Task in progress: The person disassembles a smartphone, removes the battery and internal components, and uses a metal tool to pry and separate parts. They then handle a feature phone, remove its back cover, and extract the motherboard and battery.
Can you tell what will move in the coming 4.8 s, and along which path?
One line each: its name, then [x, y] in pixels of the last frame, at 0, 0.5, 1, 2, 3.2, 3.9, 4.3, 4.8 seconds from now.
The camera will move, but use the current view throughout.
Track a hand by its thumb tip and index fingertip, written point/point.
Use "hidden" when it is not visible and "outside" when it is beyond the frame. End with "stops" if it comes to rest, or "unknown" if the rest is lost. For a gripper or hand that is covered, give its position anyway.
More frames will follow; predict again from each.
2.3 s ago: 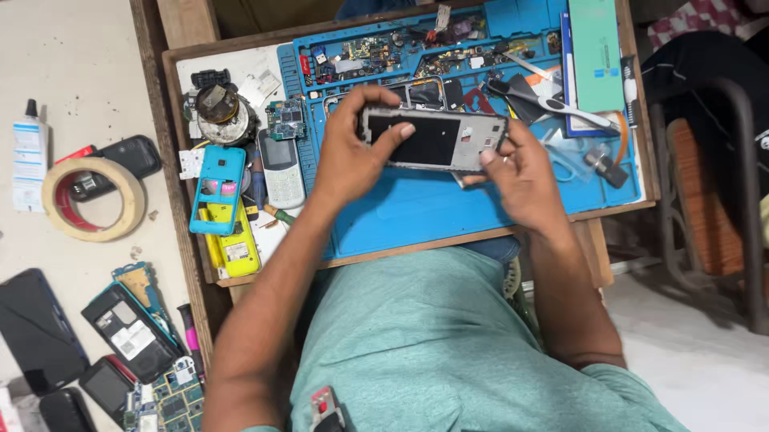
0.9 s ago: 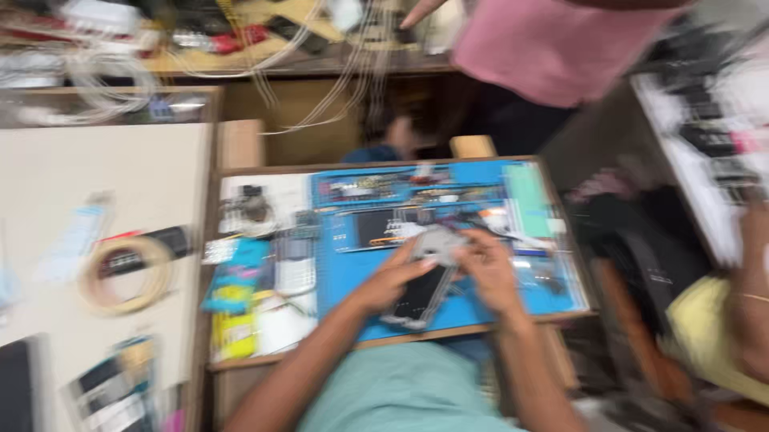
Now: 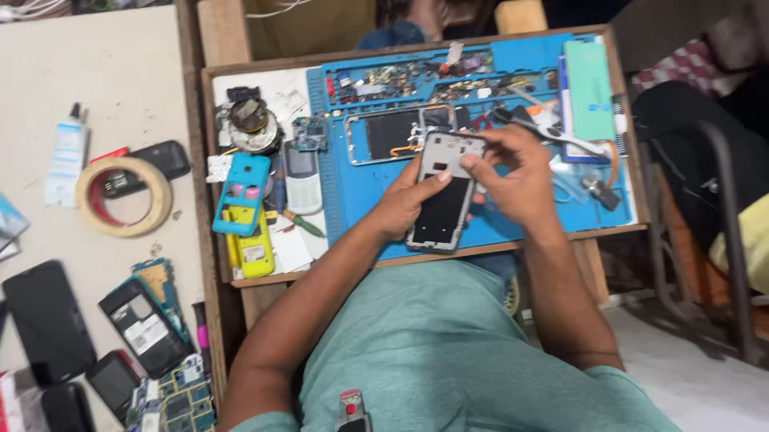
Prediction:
opened smartphone chassis: [446, 192] [441, 183] [442, 182] [445, 182] [430, 215] [310, 317] [365, 308] [383, 270]
left hand: [447, 173]/[462, 152] [447, 175]/[462, 155] [452, 178]/[462, 152] [455, 186]/[462, 156] [452, 186]/[462, 154] [461, 171]/[472, 138] [478, 216]/[483, 171] [440, 213]/[442, 156]
right hand: [465, 159]/[474, 138] [464, 160]/[480, 145] [477, 145]/[479, 140] [483, 149]/[485, 145] [475, 147]/[487, 141] [503, 153]/[499, 141] [477, 219]/[472, 160] [478, 207]/[485, 163]

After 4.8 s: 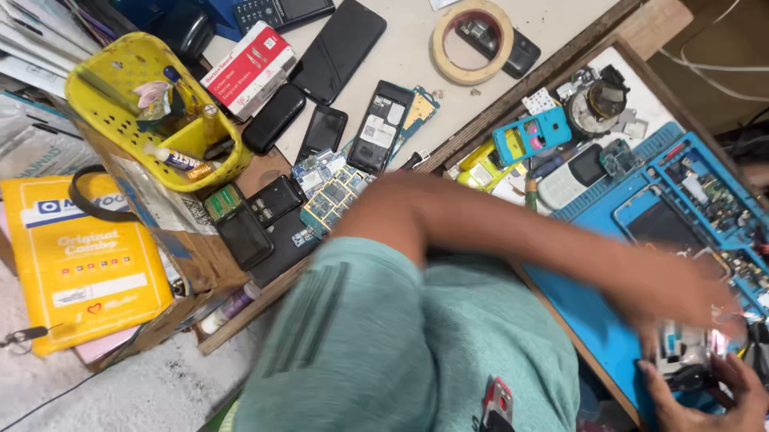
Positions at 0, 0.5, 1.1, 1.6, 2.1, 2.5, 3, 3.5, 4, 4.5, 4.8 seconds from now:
opened smartphone chassis: [682, 350] [706, 350] stops
black feature phone: [497, 42] [497, 42] [497, 42] [497, 42] [534, 60] [510, 42] [520, 58] [539, 26] [609, 69] [745, 284] [716, 300]
black phone with white label: [381, 127] [381, 127] [374, 122] [422, 115] [406, 113] [394, 112] stops
roll of masking tape: [471, 41] [471, 41] [471, 41] [471, 41] [512, 62] [452, 60] [448, 46] stops
left hand: [640, 336]/[736, 327] [408, 115]/[389, 65] [384, 101]/[400, 44] [420, 85]/[435, 73] [513, 100]/[545, 45] [464, 87]/[496, 31] [495, 58]/[520, 17] [518, 50]/[524, 10] [642, 75]/[626, 75] outside outside
right hand: [650, 369]/[720, 366] [642, 362]/[700, 369] [665, 374]/[733, 382] [639, 327]/[683, 328] [549, 93]/[582, 51] [530, 82]/[555, 39] [534, 86]/[561, 34] [568, 34]/outside [626, 120]/[670, 65] outside [748, 393]/outside

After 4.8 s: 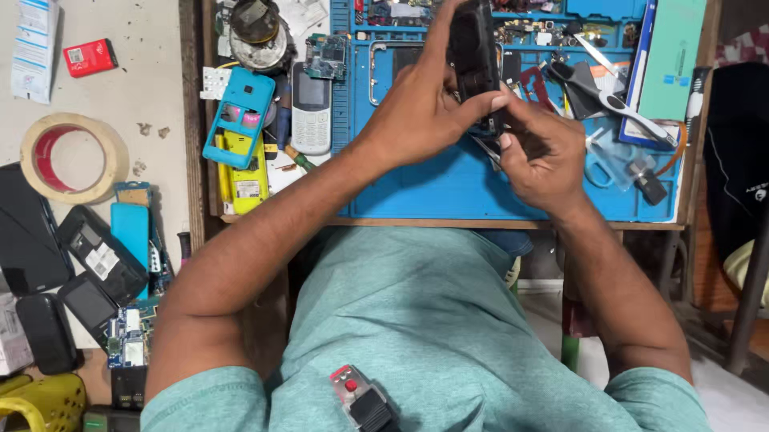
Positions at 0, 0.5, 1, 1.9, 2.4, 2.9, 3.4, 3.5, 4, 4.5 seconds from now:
black feature phone: [477, 62] [476, 74] [478, 81] [493, 100] [496, 94] [483, 99] [483, 103] [482, 102] [478, 101] [473, 111]
left hand: [501, 102]/outside [498, 110]/[447, 9] [492, 121]/[451, 18] [498, 120]/[462, 31] [500, 137]/[468, 33] [491, 116]/[439, 32] [495, 128]/[446, 34] [496, 132]/[450, 34] [497, 145]/[449, 43] [487, 165]/[441, 48]
right hand: [508, 134]/[506, 94] [509, 141]/[506, 100] [505, 147]/[502, 109] [504, 155]/[517, 129] [534, 139]/[534, 105] [513, 147]/[509, 125] [510, 157]/[508, 134] [508, 161]/[507, 134] [503, 166]/[501, 142] [492, 164]/[491, 134]

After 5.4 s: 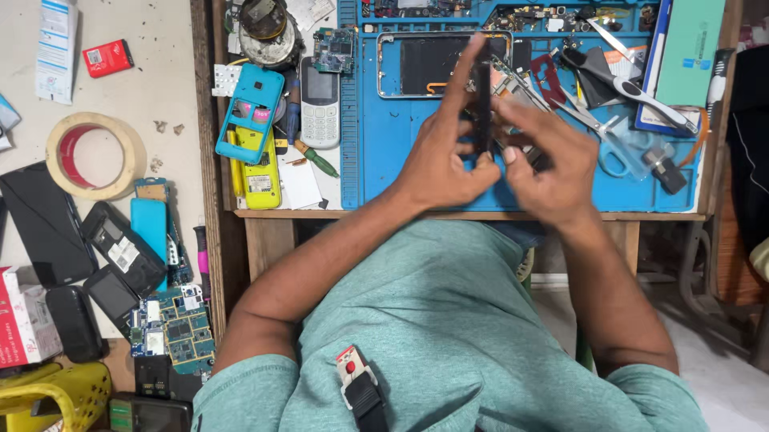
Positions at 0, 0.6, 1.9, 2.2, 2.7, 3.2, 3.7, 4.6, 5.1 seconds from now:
black feature phone: [483, 106] [494, 125] [497, 143] [497, 139] [497, 139] [527, 143] [500, 165] [484, 210] [474, 208]
left hand: [490, 157]/[464, 45] [496, 168]/[490, 65] [487, 187]/[504, 80] [487, 185]/[502, 73] [477, 176]/[490, 86] [515, 205]/[525, 89] [495, 195]/[519, 134] [490, 241]/[507, 166] [482, 228]/[496, 158]
right hand: [507, 150]/[505, 107] [503, 156]/[514, 57] [523, 112]/[531, 95] [523, 103]/[526, 90] [500, 184]/[487, 135] [520, 175]/[514, 124] [499, 196]/[526, 130] [494, 212]/[515, 185] [479, 208]/[498, 197]

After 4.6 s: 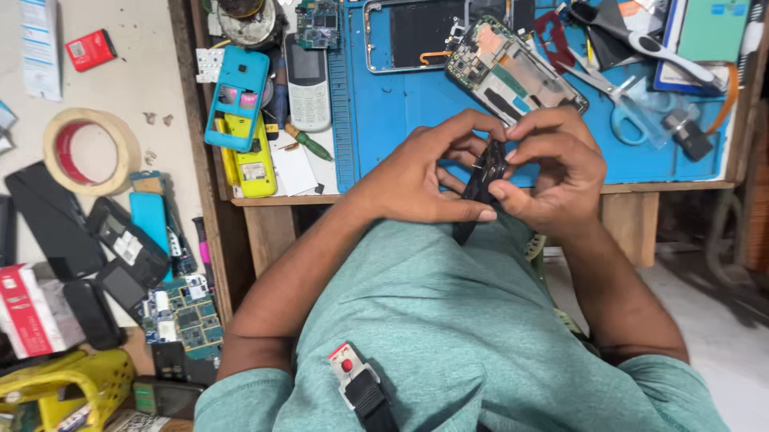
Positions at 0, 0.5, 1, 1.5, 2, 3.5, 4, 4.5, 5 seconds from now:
black feature phone: [481, 186] [471, 184] [477, 183] [478, 186] [469, 184] [458, 161] [408, 110] [450, 105] [495, 109]
black phone front cover with keypad: hidden hidden hidden hidden hidden [477, 150] [472, 123] [462, 140] [428, 116]
left hand: [487, 219]/[504, 136] [479, 206]/[493, 127] [496, 206]/[491, 135] [498, 212]/[487, 139] [487, 212]/[478, 138] [475, 137]/[479, 98] [368, 65]/[419, 35] [448, 127]/[436, 57] [486, 133]/[458, 53]
right hand: [492, 188]/[514, 157] [476, 183]/[497, 171] [508, 156]/[502, 132] [511, 158]/[505, 140] [493, 185]/[495, 138] [461, 211]/[513, 105] [476, 146]/[488, 71] [451, 161]/[480, 80] [484, 174]/[477, 87]

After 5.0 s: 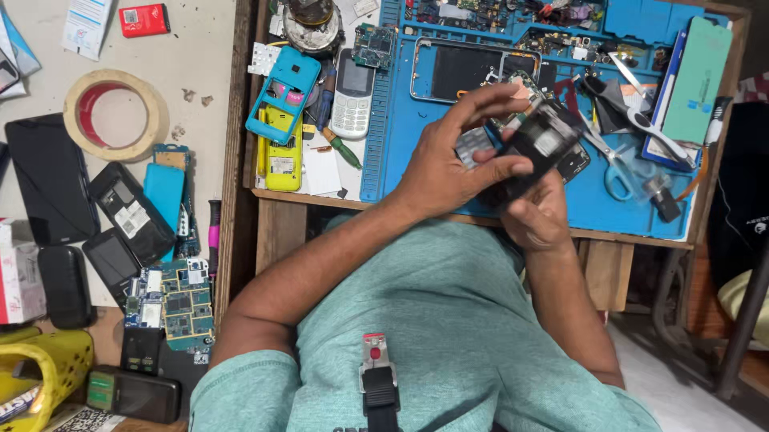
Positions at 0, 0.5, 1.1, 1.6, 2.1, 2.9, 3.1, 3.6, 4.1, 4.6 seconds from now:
black feature phone: [531, 151] [537, 159] [526, 151] [521, 147] [506, 140] [503, 161] [502, 159] [497, 161] [503, 167] [498, 162]
left hand: [523, 169]/[512, 99] [520, 165]/[529, 134] [521, 168]/[526, 139] [521, 174]/[516, 146] [495, 136]/[499, 124] [495, 135]/[501, 135] [492, 134]/[496, 134] [491, 131]/[495, 134] [492, 134]/[502, 140] [484, 126]/[505, 136]
right hand: [512, 205]/[511, 132] [523, 207]/[512, 151] [508, 203]/[518, 151] [492, 198]/[507, 161] [490, 180]/[527, 131] [519, 157]/[515, 138] [513, 157]/[512, 142] [514, 157]/[510, 145] [529, 147]/[519, 139] [531, 143]/[521, 128]

